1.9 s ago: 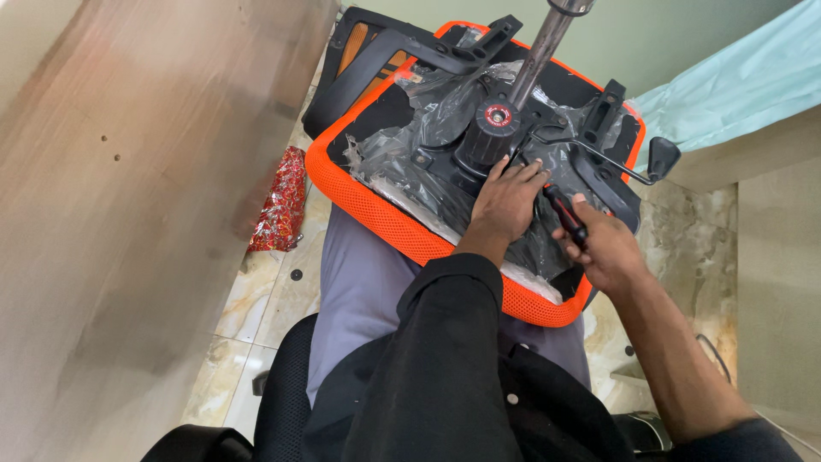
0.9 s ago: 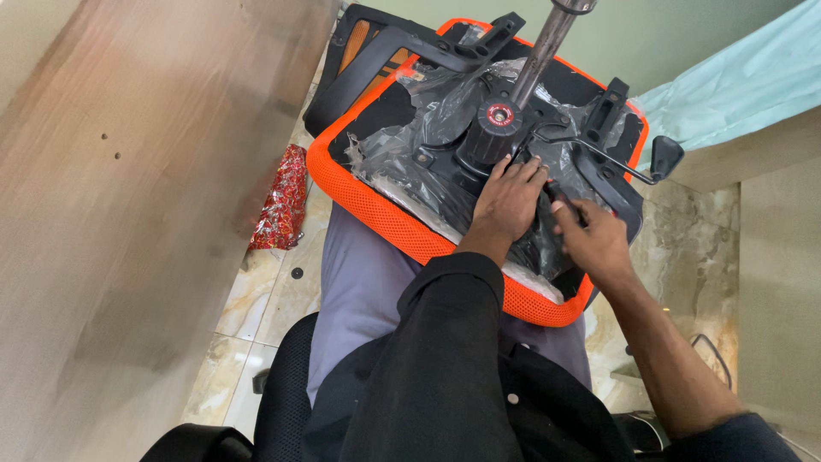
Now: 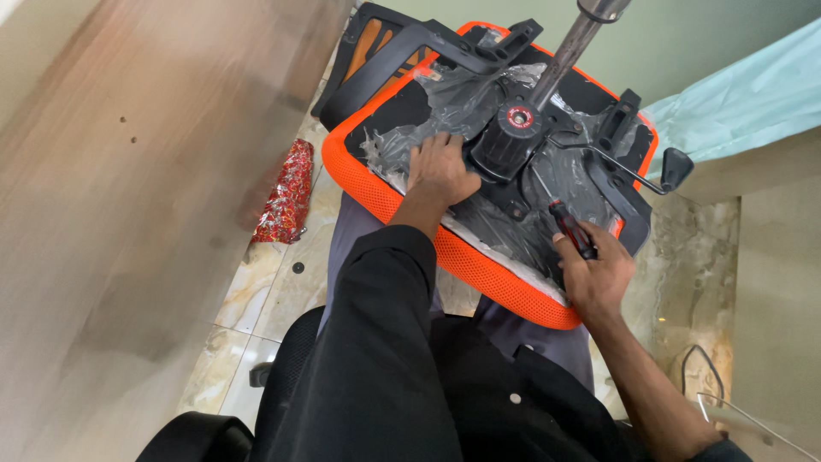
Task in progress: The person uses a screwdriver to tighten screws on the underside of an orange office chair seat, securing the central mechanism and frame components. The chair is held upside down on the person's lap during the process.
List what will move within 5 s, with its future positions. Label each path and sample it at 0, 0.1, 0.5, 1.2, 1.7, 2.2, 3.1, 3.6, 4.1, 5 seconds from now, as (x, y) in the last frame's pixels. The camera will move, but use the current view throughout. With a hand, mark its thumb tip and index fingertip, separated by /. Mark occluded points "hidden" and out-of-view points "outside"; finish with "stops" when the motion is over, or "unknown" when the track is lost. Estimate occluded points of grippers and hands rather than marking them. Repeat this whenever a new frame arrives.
red and black screwdriver: (562, 214) (566, 217) (589, 234) (578, 181) (556, 164) (541, 147) stops
left hand: (468, 181)/(458, 138) (467, 179)/(456, 139) (475, 173)/(468, 150) (485, 190)/(481, 166) (470, 180)/(480, 159) (467, 184)/(478, 174) (482, 187)/(478, 174) (480, 183)/(478, 171) (479, 182)/(476, 170) (482, 177)/(480, 169)
right hand: (561, 236)/(574, 226) (569, 236)/(580, 225) (597, 251)/(609, 243) (615, 173)/(605, 171) (573, 156)/(607, 131) (551, 127)/(579, 110) (558, 156)/(561, 127) (551, 147)/(572, 111) (549, 154)/(567, 128) (554, 153)/(561, 121)

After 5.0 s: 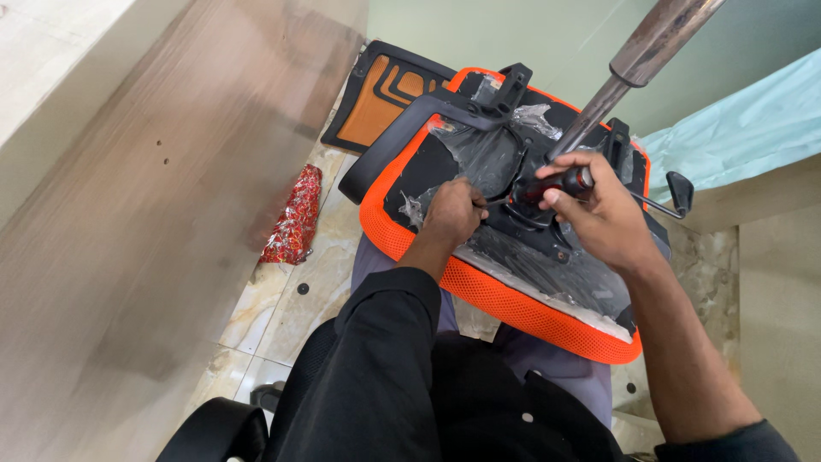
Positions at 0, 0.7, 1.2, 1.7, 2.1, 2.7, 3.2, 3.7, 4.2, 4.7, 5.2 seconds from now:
red and black screwdriver: (536, 191) (536, 192) (536, 197) (545, 192) (558, 183) (547, 193) (542, 189) (543, 189) (542, 189) (545, 187) (547, 194)
left hand: (484, 212)/(482, 204) (480, 216)/(481, 207) (478, 211)/(485, 203) (494, 219)/(488, 196) (493, 223)/(504, 200) (498, 222)/(494, 212) (496, 218)/(495, 210) (494, 219)/(489, 209) (493, 216)/(490, 208) stops
right hand: (551, 193)/(556, 163) (545, 189)/(557, 164) (554, 203)/(564, 172) (552, 198)/(559, 163) (545, 183)/(580, 157) (546, 201)/(550, 168) (543, 194)/(547, 159) (549, 204)/(551, 167) (551, 197)/(552, 161) (553, 185)/(561, 158) (544, 201)/(560, 167)

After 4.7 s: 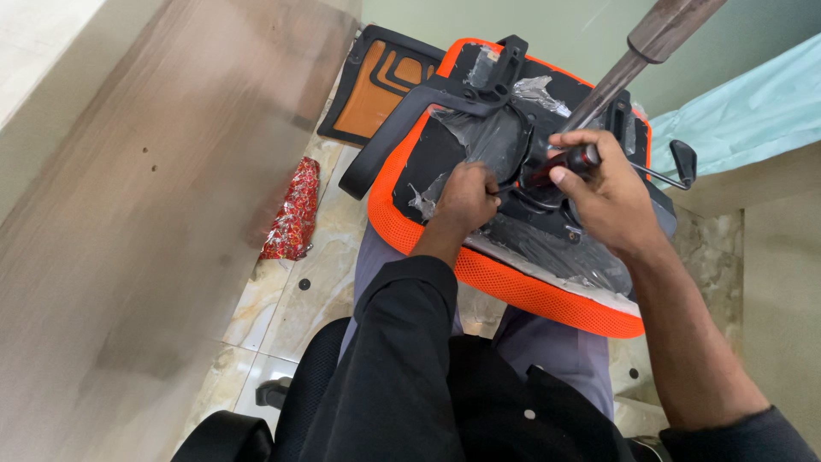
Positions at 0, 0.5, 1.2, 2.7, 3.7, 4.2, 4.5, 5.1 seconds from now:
red and black screwdriver: (545, 172) (547, 179) (541, 173) (543, 183) (542, 184) (546, 188) (553, 199) (551, 188)
right hand: (553, 170)/(561, 141) (544, 186)/(560, 150) (551, 173)/(563, 143) (555, 193)/(562, 153) (565, 175)/(583, 168) (560, 174)/(583, 179) (566, 209)/(581, 182) (564, 199)/(578, 161)

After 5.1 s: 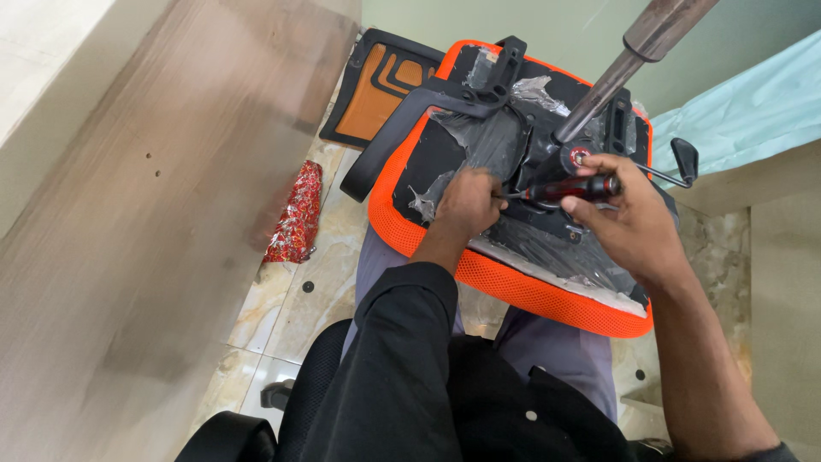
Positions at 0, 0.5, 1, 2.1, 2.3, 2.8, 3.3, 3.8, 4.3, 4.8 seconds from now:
right hand: (569, 203)/(583, 164) (579, 204)/(598, 199) (589, 199)/(602, 215) (580, 213)/(585, 189) (584, 201)/(594, 201) (588, 203)/(598, 202) (580, 195)/(589, 198) (588, 191)/(592, 200) (583, 198)/(593, 195) (576, 201)/(592, 191)

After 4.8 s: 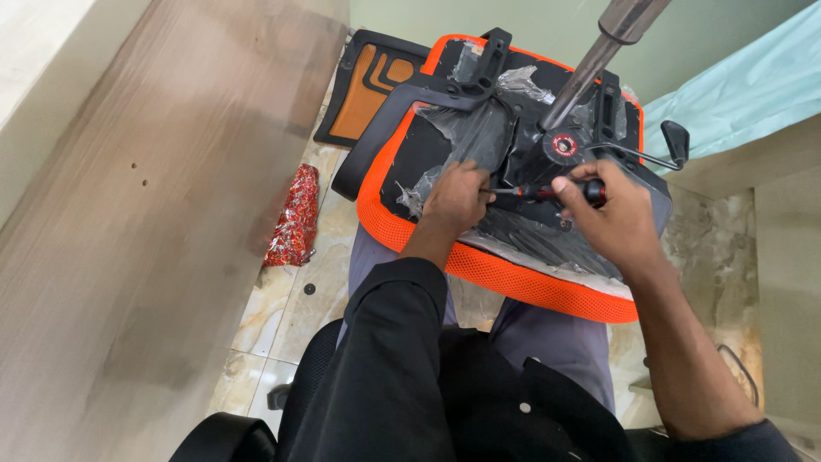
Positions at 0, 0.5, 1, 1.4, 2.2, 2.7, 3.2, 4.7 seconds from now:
red and black screwdriver: (541, 191) (537, 183) (534, 176) (545, 191) (541, 192) (537, 190) (543, 193) (536, 189)
right hand: (560, 187)/(576, 176) (555, 187)/(576, 167) (543, 171)/(571, 163) (568, 189)/(584, 183) (554, 205)/(558, 180) (557, 206)/(550, 172) (559, 201)/(559, 172) (549, 205)/(554, 168)

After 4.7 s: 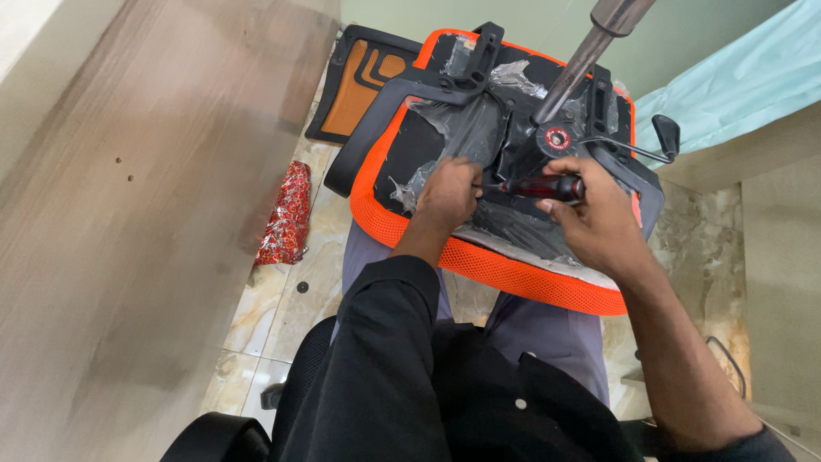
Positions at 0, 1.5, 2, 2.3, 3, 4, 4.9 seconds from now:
red and black screwdriver: (530, 186) (531, 180) (527, 174) (509, 177) (466, 149) (438, 143) (443, 146)
left hand: (478, 189)/(476, 185) (482, 187)/(481, 182) (485, 188)/(483, 180) (483, 189)/(485, 180) (480, 174)/(467, 152) (470, 155)/(442, 139) (466, 163)/(447, 145)
right hand: (542, 203)/(548, 165) (536, 192)/(555, 151) (531, 180)/(545, 151) (514, 194)/(513, 158) (476, 177)/(474, 171) (462, 178)/(461, 167) (462, 180)/(464, 172)

